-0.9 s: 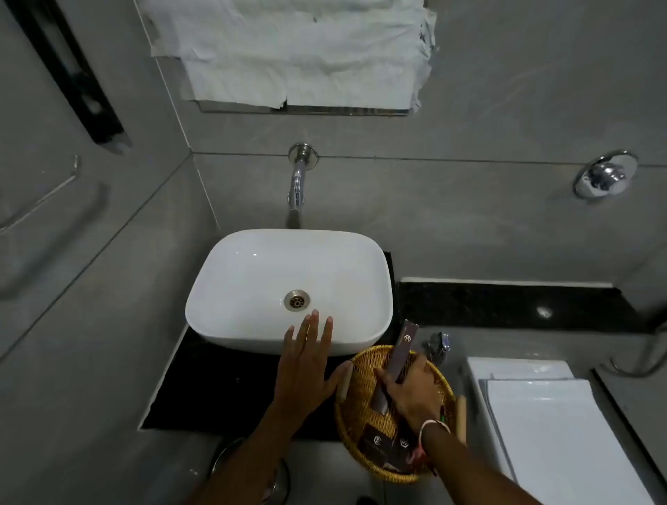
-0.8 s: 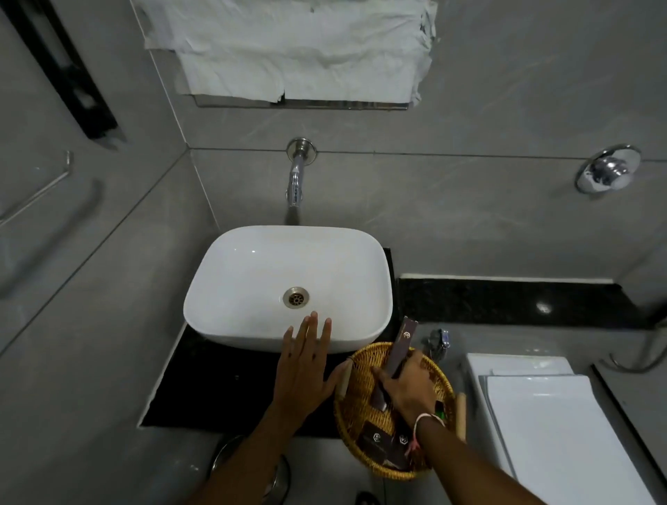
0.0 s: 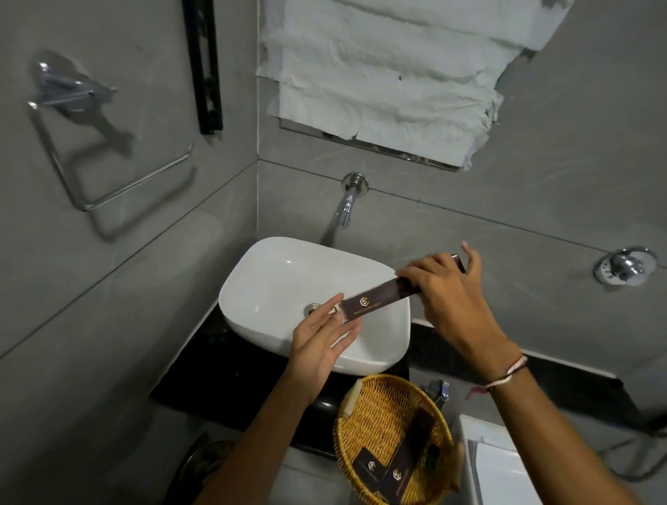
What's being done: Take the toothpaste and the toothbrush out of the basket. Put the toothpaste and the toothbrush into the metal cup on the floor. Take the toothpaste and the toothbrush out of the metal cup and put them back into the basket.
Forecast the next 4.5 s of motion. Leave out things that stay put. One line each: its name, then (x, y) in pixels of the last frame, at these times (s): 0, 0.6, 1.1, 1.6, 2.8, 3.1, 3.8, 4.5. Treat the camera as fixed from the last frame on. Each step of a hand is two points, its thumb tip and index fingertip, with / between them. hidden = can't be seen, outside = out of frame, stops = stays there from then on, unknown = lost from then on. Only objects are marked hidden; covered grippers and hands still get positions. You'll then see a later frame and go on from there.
long dark brown cardboard box: (397, 288) (384, 278) (337, 313) (172, 445) hidden hidden hidden hidden
small toothpaste tube with red cap: hidden (327, 338) (178, 388) outside outside (156, 430) (380, 408) (391, 401)
white toothbrush: hidden hidden (228, 372) outside outside (215, 420) (405, 408) (402, 408)
left hand: (341, 313)/(343, 296) (324, 323)/(333, 316) (197, 381)/(169, 366) outside outside/(126, 502) (166, 441)/(146, 426) (386, 412)/(380, 398) (397, 393)/(393, 402)
right hand: (425, 295)/(404, 272) (410, 283)/(384, 263) (352, 349)/(356, 328) (170, 477)/(182, 462) outside (215, 442)/(215, 440) (406, 411)/(411, 420) (405, 406)/(402, 408)

